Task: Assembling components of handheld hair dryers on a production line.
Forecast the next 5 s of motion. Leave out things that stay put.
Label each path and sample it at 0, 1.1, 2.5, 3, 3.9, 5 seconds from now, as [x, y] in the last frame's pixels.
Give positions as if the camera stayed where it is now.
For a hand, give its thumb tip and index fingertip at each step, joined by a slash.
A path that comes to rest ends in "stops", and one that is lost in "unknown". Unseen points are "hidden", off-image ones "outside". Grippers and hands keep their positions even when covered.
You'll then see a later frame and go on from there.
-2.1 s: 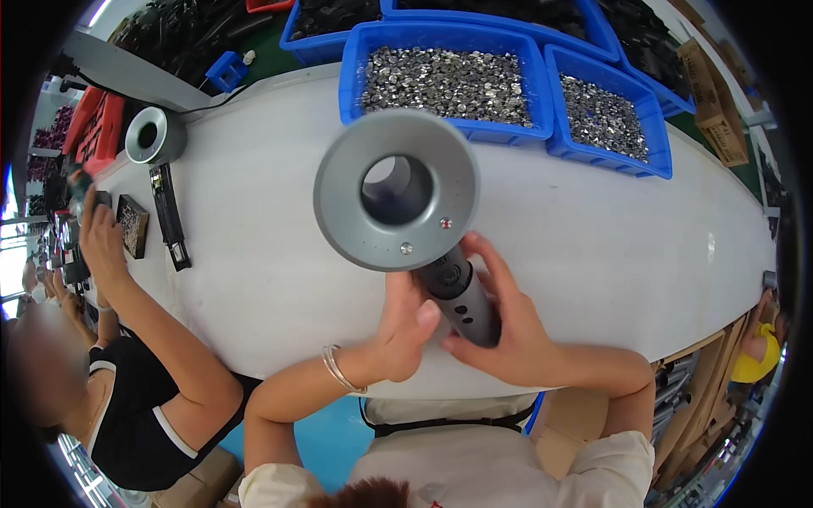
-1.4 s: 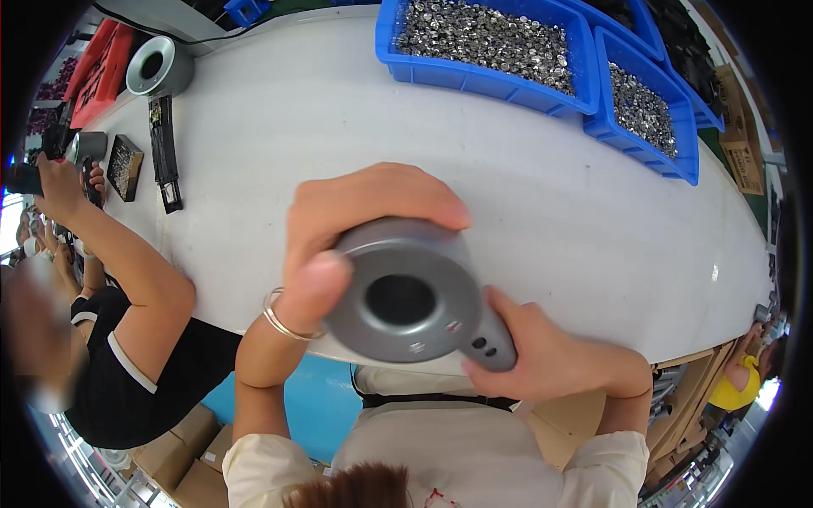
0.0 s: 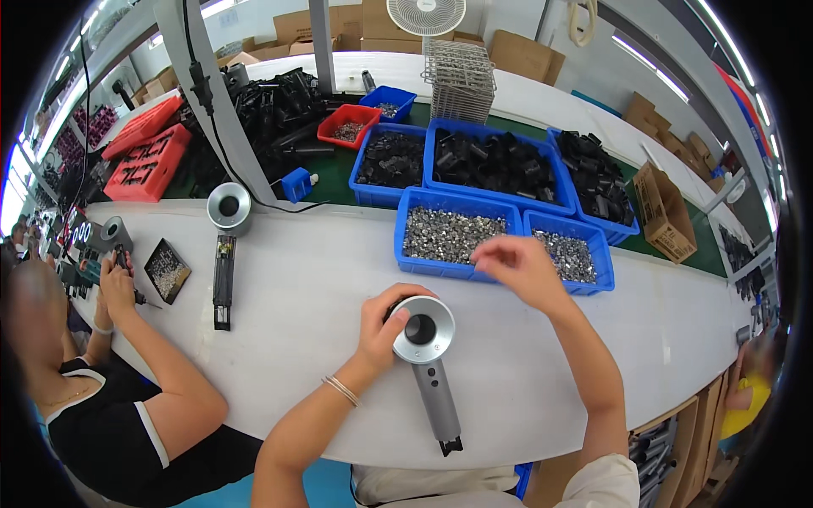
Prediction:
grey hair dryer: [426, 359] [430, 354] [422, 365] [445, 351] [446, 355] [459, 347]
grey handle sleeve: [436, 398] [429, 390] [452, 396] [475, 378] [469, 371] hidden
small silver button: hidden [446, 365] hidden [454, 356] [455, 357] [470, 353]
small silver button: hidden hidden hidden hidden [494, 348] [482, 360]
left hand: [412, 308]/[431, 297] [418, 305]/[434, 291] [396, 332]/[408, 303] [398, 312]/[405, 289] [411, 318]/[413, 303] [420, 311]/[415, 299]
right hand: [488, 251]/[485, 249] [458, 376]/[451, 371] [431, 369]/[424, 379] [560, 256]/[560, 251] [499, 347]/[491, 343] [471, 376]/[474, 360]

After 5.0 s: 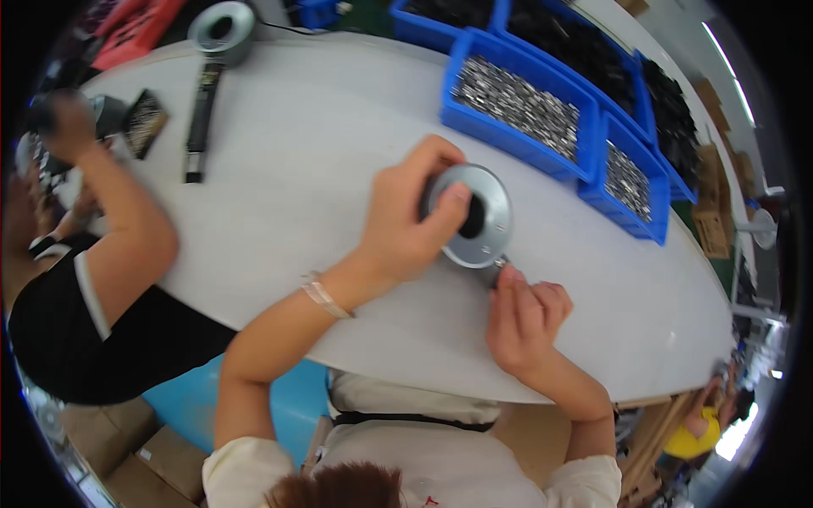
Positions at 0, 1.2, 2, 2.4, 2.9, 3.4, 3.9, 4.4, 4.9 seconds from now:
grey hair dryer: [485, 248] [701, 313] [692, 330] stops
grey hair dryer: [211, 74] [180, 79] [582, 260] [577, 260] [574, 252] [574, 250] [559, 249] [569, 261] [561, 246]
left hand: [443, 184]/[437, 165] [179, 107]/[157, 91] [508, 315]/[511, 277] [506, 293]/[510, 295] [497, 288]/[500, 307] [498, 283]/[509, 300] [490, 277]/[503, 293] [463, 267]/[471, 289] [491, 277]/[495, 274]
right hand: [484, 288]/[495, 269] [701, 316]/[692, 311] [521, 302]/[530, 287] [523, 290]/[525, 279] [511, 297]/[522, 289] [498, 304]/[517, 295] [494, 307]/[507, 300] [478, 308]/[489, 287] [500, 304]/[502, 301]

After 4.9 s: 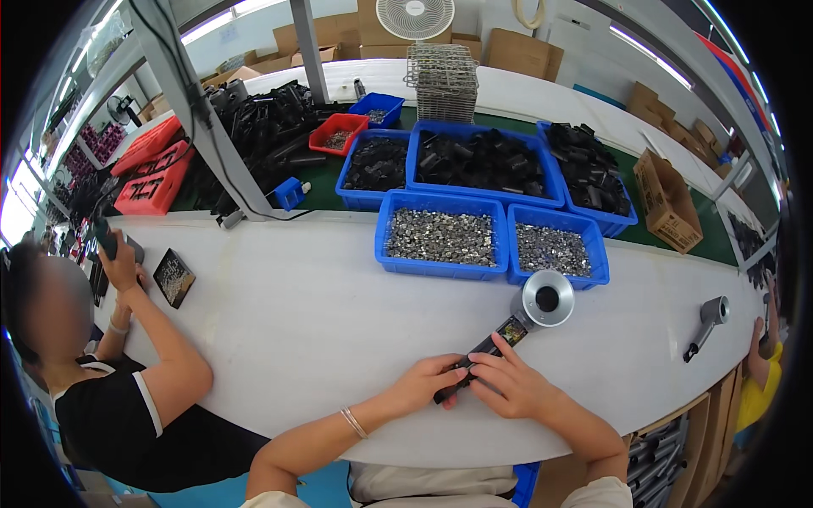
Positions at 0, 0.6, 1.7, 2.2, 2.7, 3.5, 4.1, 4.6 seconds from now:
grey hair dryer: [514, 329] [517, 330] [514, 326] [521, 332] [529, 331] [349, 176] [331, 180] [411, 228]
grey handle sleeve: hidden hidden hidden hidden [739, 392] [486, 264] [461, 320] [464, 322]
left hand: [464, 370]/[474, 368] [469, 394]/[476, 359] [474, 379]/[480, 364] [479, 378]/[484, 377] [496, 415]/[517, 390] [402, 251]/[401, 226] [385, 245]/[394, 223] [358, 245]/[357, 198]
right hand: [480, 388]/[478, 385] [484, 390]/[483, 383] [661, 480]/[671, 485] [641, 502]/[647, 507] [726, 432]/[731, 422] [504, 246]/[477, 226] [486, 290]/[467, 270] [446, 326]/[464, 283]

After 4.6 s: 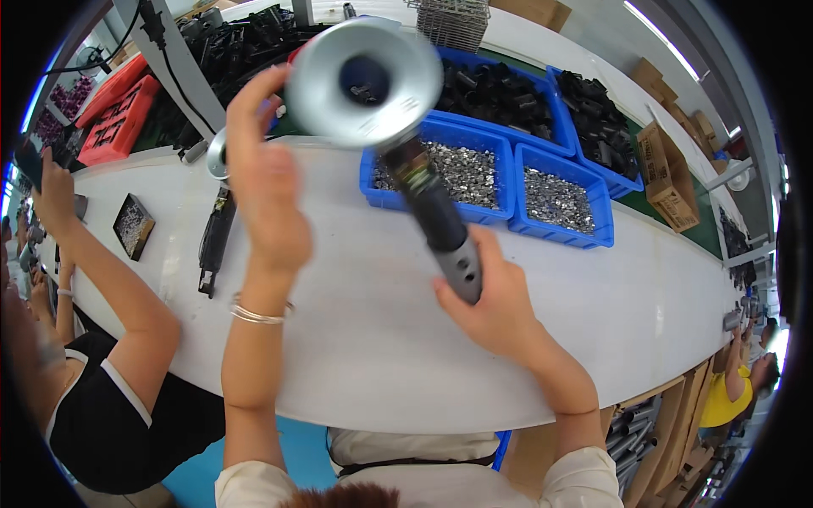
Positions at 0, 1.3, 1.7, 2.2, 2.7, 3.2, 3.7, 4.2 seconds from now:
grey hair dryer: [404, 155] [385, 246] [397, 223] [424, 297] [414, 285] [421, 285] [419, 292] [421, 292]
grey handle sleeve: [462, 273] [427, 315] [421, 298] [405, 374] [396, 371] [409, 370] [407, 380] [411, 368]
left hand: [343, 168]/[343, 108] [298, 140]/[343, 137] [387, 228]/[404, 216] [419, 312]/[429, 291] [414, 300]/[422, 285] [402, 294]/[423, 276] [429, 307]/[431, 289] [428, 310]/[431, 289]
right hand: [440, 277]/[465, 226] [411, 316]/[418, 273] [402, 314]/[421, 268] [532, 117]/[534, 109] [533, 89]/[534, 81] [435, 325]/[433, 302] [443, 146]/[437, 129] [386, 102]/[383, 99]

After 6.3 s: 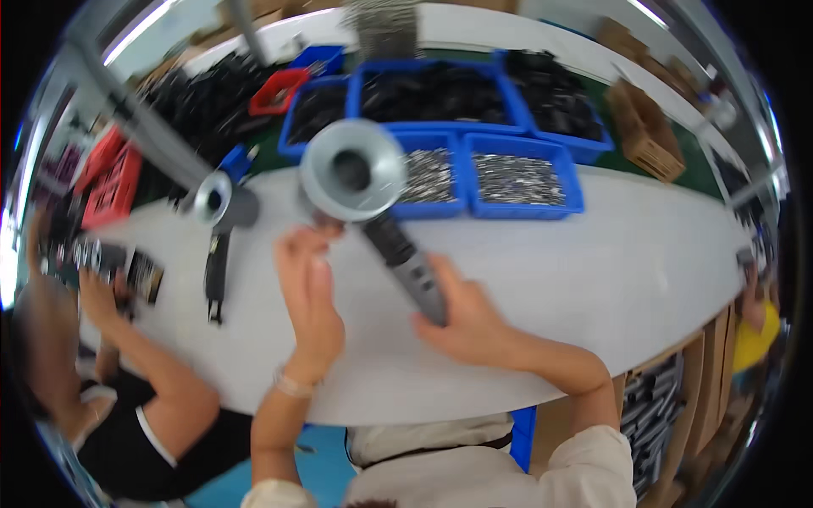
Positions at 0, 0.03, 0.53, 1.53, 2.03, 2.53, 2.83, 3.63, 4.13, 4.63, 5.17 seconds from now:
grey hair dryer: [380, 226] [373, 238] [386, 338] [380, 309] [384, 310] [385, 305] [360, 328] [371, 322] [394, 322] [394, 322] [388, 325]
grey handle sleeve: [424, 292] [421, 298] [426, 359] [391, 350] [395, 354] [396, 352] [374, 364] [391, 348] [413, 336] stops
small silver button: hidden hidden hidden hidden [358, 330] [362, 323] [350, 340] [354, 328] [367, 320] [365, 323] [381, 328]
small silver button: hidden hidden hidden hidden hidden hidden hidden [431, 295] [418, 304] [403, 324] hidden
left hand: [320, 316]/[300, 272] [292, 301]/[286, 265] [288, 312]/[327, 292] [309, 274]/[330, 256] [309, 275]/[330, 255] [314, 269]/[333, 252] [306, 275]/[324, 262] [286, 273]/[324, 264] [296, 280]/[320, 276] [298, 280]/[318, 279] [290, 291]/[313, 280]
right hand: [390, 356]/[379, 280] [401, 344]/[392, 276] [403, 392]/[382, 350] [368, 180]/[366, 175] [377, 333]/[359, 329] [388, 330]/[370, 326] [395, 293]/[379, 287] [438, 277]/[431, 268] [424, 307]/[413, 301] [412, 330]/[400, 320] [399, 329]/[393, 307]

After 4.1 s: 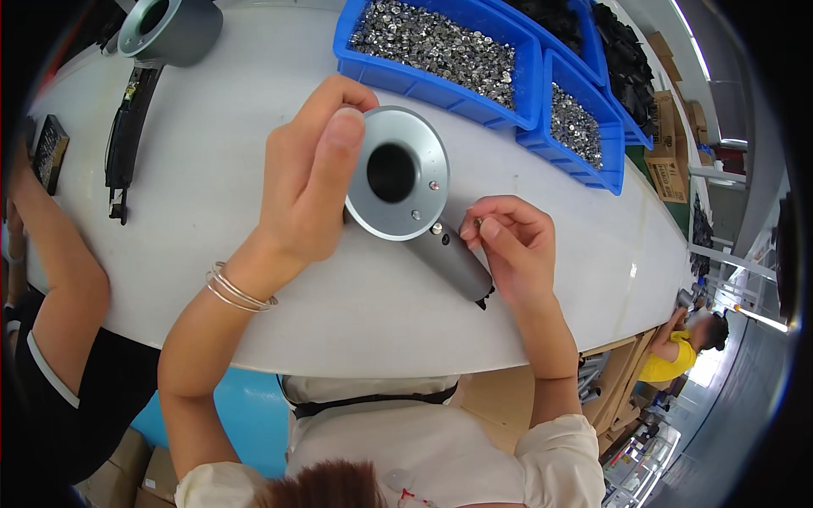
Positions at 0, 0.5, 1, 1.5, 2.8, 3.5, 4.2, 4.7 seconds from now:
grey hair dryer: [423, 226] [420, 225] [408, 225] [427, 260] [660, 258] stops
grey hair dryer: [145, 76] [145, 76] [145, 76] [145, 76] [386, 204] [463, 193] [486, 205] [485, 198]
grey handle sleeve: [453, 262] [444, 261] [443, 260] [474, 298] [650, 272] stops
small silver button: [478, 222] [446, 240] hidden hidden hidden hidden hidden hidden
left hand: [345, 111]/[369, 121] [347, 113]/[367, 125] [331, 128]/[361, 124] [391, 248]/[406, 153] [319, 281]/[298, 233] [407, 273]/[414, 274] [398, 264]/[418, 277] [392, 264]/[421, 272]
right hand: [483, 231]/[473, 215] [450, 250]/[449, 234] [438, 245]/[439, 209] [453, 266]/[424, 230] [638, 251]/[656, 239] [423, 261]/[423, 261] [411, 281]/[419, 270] [414, 279]/[416, 271]

